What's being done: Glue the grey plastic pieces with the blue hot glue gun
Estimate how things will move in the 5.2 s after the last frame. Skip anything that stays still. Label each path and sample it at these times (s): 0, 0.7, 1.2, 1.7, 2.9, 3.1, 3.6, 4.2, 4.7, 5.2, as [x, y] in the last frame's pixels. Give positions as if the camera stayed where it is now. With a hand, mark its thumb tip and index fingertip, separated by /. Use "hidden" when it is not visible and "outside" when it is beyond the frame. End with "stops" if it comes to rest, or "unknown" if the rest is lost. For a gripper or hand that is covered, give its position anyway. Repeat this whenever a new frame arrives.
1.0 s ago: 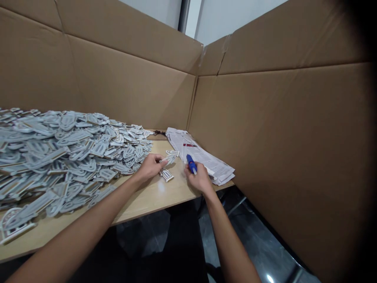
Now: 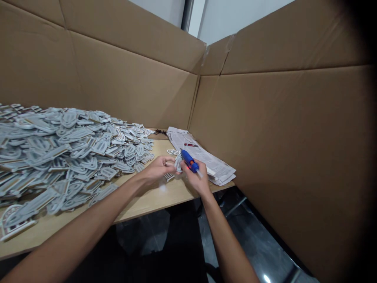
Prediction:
blue hot glue gun: [190, 161] [191, 160] [201, 158] [199, 158] [198, 158] [198, 158] [193, 159] [196, 159] [189, 162] [187, 163]
grey arched plastic piece: [177, 164] [177, 161] [177, 160] [178, 163] [178, 166] [178, 166] [178, 165] [169, 158] stops
left hand: [182, 171]/[184, 166] [181, 167]/[179, 166] [181, 166]/[178, 165] [183, 170]/[181, 169] [177, 177]/[185, 173] [178, 176]/[184, 172] [180, 172]/[182, 174] [177, 155]/[176, 159] [176, 160]/[177, 160] [178, 162]/[179, 160]
right hand: [182, 163]/[185, 169] [182, 161]/[184, 167] [191, 157]/[192, 163] [187, 162]/[190, 164] [187, 162]/[190, 162] [186, 162]/[189, 162] [183, 163]/[187, 163] [190, 157]/[187, 166] [181, 165]/[184, 169] [180, 167]/[181, 169]

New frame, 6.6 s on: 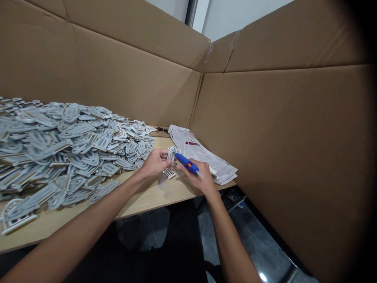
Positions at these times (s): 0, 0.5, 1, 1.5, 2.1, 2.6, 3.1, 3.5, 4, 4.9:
blue hot glue gun: [186, 163] [182, 166] [192, 157] [206, 153] [204, 153] [210, 153] [209, 153] [220, 152] [232, 151] [192, 161]
grey arched plastic piece: [171, 156] [171, 156] [175, 158] [179, 167] [182, 168] [175, 155] [180, 161] [181, 161] [178, 159] [172, 161]
left hand: [175, 162]/[180, 158] [174, 159]/[174, 161] [178, 159]/[178, 161] [180, 168]/[180, 171] [183, 167]/[180, 171] [176, 156]/[174, 158] [180, 160]/[182, 158] [180, 160]/[178, 159] [180, 158]/[177, 159] [177, 158]/[175, 161]
right hand: [179, 167]/[184, 171] [179, 170]/[184, 172] [185, 160]/[188, 164] [203, 150]/[195, 157] [196, 152]/[189, 159] [209, 147]/[204, 157] [209, 147]/[203, 157] [224, 144]/[217, 155] [237, 144]/[225, 153] [188, 164]/[191, 172]

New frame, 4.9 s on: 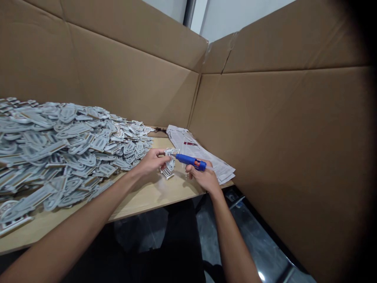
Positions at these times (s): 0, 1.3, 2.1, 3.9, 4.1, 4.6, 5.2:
blue hot glue gun: [190, 161] [187, 162] [193, 155] [197, 155] [198, 156] [199, 161] [184, 165]
grey arched plastic piece: [170, 161] [170, 162] [171, 165] [170, 185] [169, 159] [65, 101] hidden
left hand: [175, 158]/[173, 161] [174, 161]/[172, 164] [177, 164]/[171, 169] [181, 180]/[171, 185] [173, 156]/[166, 165] [90, 99]/[85, 100] [166, 173]/[164, 169]
right hand: [186, 164]/[189, 172] [181, 167]/[185, 172] [185, 160]/[188, 163] [194, 157]/[184, 168] [191, 160]/[189, 167] [193, 163]/[190, 167] [182, 175]/[183, 167]

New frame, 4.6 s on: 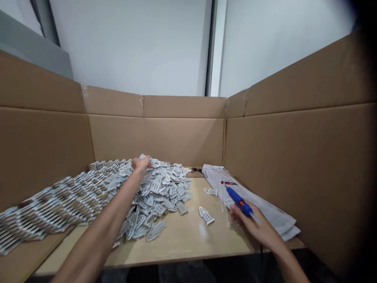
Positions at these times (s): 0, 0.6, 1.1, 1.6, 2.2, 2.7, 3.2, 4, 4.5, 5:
blue hot glue gun: [239, 202] [225, 207] [225, 205] [237, 196] [233, 197] [227, 200] [225, 201] [221, 202] [227, 200] [226, 204]
grey arched plastic piece: [206, 215] [208, 210] [208, 197] [214, 199] [212, 198] [216, 202] [214, 204] [214, 204] [213, 202] [211, 199]
left hand: [155, 156]/[153, 156] [208, 214]/[206, 209] [206, 195]/[205, 197] [216, 200]/[209, 188] [213, 195]/[210, 195] [217, 204]/[218, 197] [215, 204]/[218, 195] [219, 207]/[221, 199] [217, 200]/[215, 199] [218, 204]/[214, 195]
right hand: [233, 205]/[232, 209] [225, 218]/[224, 208] [226, 216]/[225, 210] [225, 202]/[228, 205] [223, 202]/[227, 204] [221, 209]/[225, 206] [220, 211]/[223, 207] [216, 215]/[221, 206] [221, 207]/[226, 207] [221, 207]/[223, 210]

